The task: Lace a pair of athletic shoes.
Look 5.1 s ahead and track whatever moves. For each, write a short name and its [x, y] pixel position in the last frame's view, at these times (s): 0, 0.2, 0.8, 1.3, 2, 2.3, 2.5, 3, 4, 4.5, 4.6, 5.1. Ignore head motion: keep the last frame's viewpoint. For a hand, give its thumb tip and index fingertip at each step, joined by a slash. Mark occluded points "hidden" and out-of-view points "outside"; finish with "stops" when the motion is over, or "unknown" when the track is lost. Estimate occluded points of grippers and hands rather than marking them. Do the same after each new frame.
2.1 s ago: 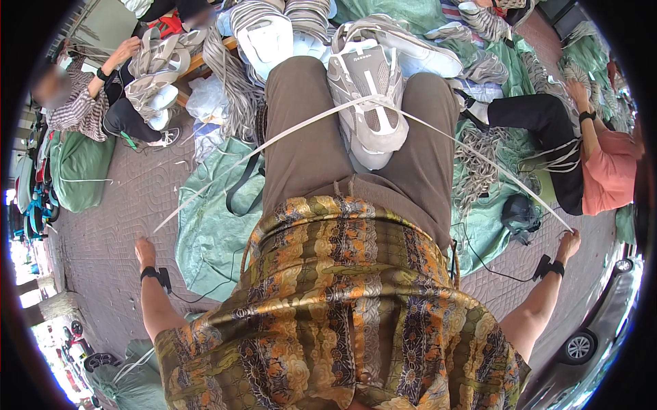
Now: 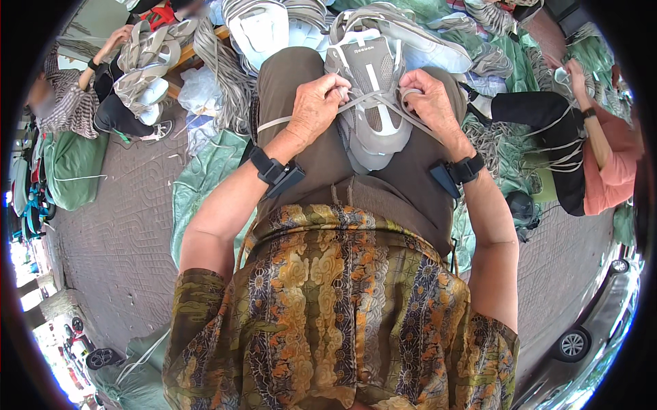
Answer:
grey and white athletic shoe upper: [372, 100] [372, 100] [373, 98] [372, 98] [358, 102] [365, 101] [364, 106] [363, 108] [370, 104] [378, 98] [373, 108] [373, 108]
flat beige shoelace: [374, 97] [373, 97] [373, 97] [373, 97] [375, 101] [384, 99] [376, 100] [372, 104] [371, 104] [384, 100] [372, 102] [360, 115]
left hand: [340, 89]/[348, 87] [339, 90]/[348, 88] [342, 90]/[348, 86] [350, 97]/[351, 92] [344, 96]/[351, 89] [360, 79]/[367, 71] [350, 95]/[349, 84] [342, 105]/[348, 97] [356, 94]/[351, 94] [384, 122]/[382, 120] [394, 182]/[397, 178] [451, 340]/[435, 310]
right hand: [405, 93]/[402, 87] [404, 94]/[402, 86] [402, 85]/[397, 79] [403, 86]/[400, 77] [404, 94]/[397, 84] [412, 68]/[404, 60] [386, 76]/[381, 72] [396, 94]/[396, 89] [385, 97]/[383, 92] [367, 61]/[369, 63] [304, 64]/[312, 70] [309, 62]/[305, 52]

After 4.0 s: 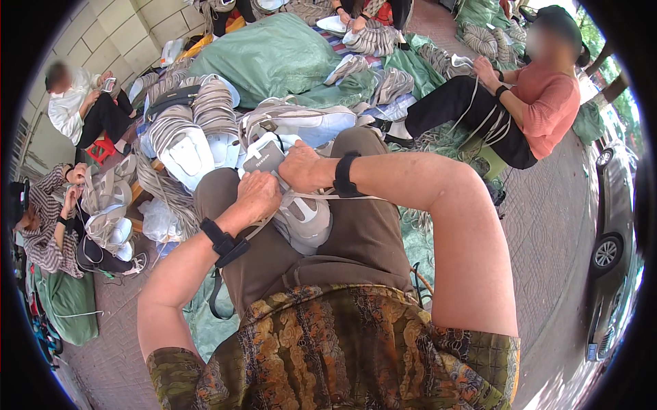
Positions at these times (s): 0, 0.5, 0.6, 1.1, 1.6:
grey and white athletic shoe upper: [291, 193] [285, 192] [278, 209] stops
flat beige shoelace: [291, 194] [293, 190] [277, 203] [237, 247] [277, 199]
left hand: [275, 192]/[272, 193] [301, 208]/[300, 206] [326, 254]/[326, 249] [331, 366]/[326, 349] [256, 20]/[256, 15]
right hand: [298, 182]/[296, 178] [266, 165]/[269, 166] [217, 196]/[225, 198] [210, 207]/[207, 198] [333, 194]/[328, 189]

